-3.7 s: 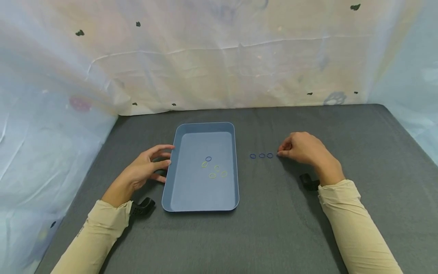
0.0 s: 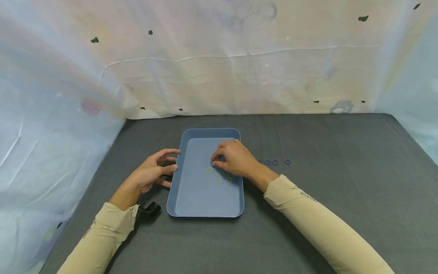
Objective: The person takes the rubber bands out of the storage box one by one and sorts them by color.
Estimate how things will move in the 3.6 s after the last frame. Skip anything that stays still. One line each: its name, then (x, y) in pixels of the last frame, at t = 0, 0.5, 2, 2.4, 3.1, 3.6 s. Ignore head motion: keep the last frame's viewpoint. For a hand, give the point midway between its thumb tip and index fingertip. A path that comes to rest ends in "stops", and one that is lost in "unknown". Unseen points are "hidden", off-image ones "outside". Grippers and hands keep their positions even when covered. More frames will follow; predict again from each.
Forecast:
blue rubber band: hidden (213, 164) (218, 160) (223, 161) (236, 162) (250, 164)

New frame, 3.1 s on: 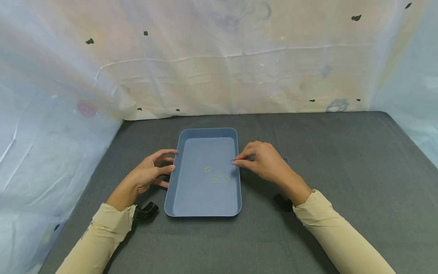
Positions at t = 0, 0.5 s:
blue rubber band: (233, 161) (246, 163)
right hand: (231, 165) (244, 168)

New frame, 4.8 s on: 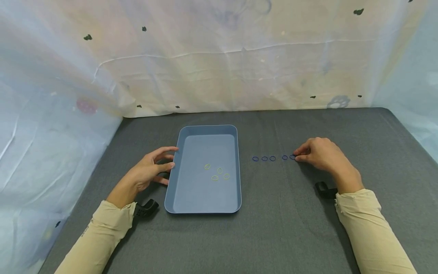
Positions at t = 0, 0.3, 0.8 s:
right hand: (293, 157) (290, 154) (280, 154)

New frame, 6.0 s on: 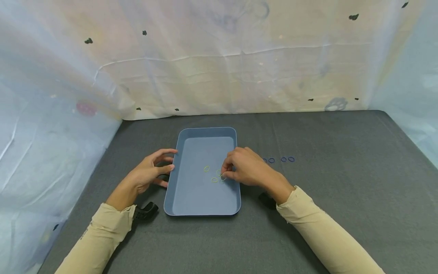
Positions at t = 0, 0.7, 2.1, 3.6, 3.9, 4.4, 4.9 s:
yellow rubber band: hidden (232, 178) (247, 167) (255, 167) stops

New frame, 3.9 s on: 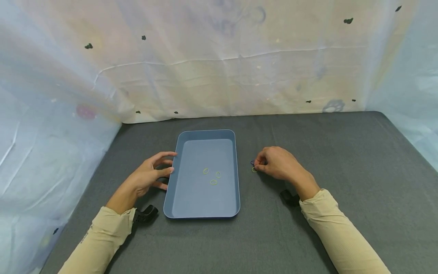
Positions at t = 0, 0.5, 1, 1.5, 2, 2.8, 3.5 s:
right hand: (254, 169) (254, 169) (254, 168) (251, 165) (247, 164) (224, 169) (215, 173)

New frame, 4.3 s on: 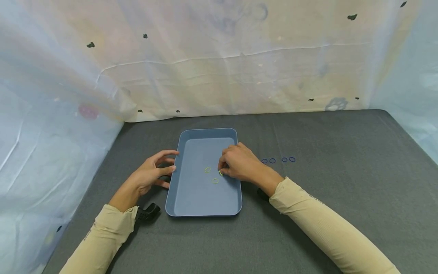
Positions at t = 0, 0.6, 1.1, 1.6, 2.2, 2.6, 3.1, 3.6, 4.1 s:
yellow rubber band: (220, 173) (220, 172) (223, 171) (234, 166) (249, 163) (258, 162) (266, 160) stops
right hand: (217, 173) (218, 171) (222, 169) (232, 166) (247, 162) (257, 161) (264, 159) stops

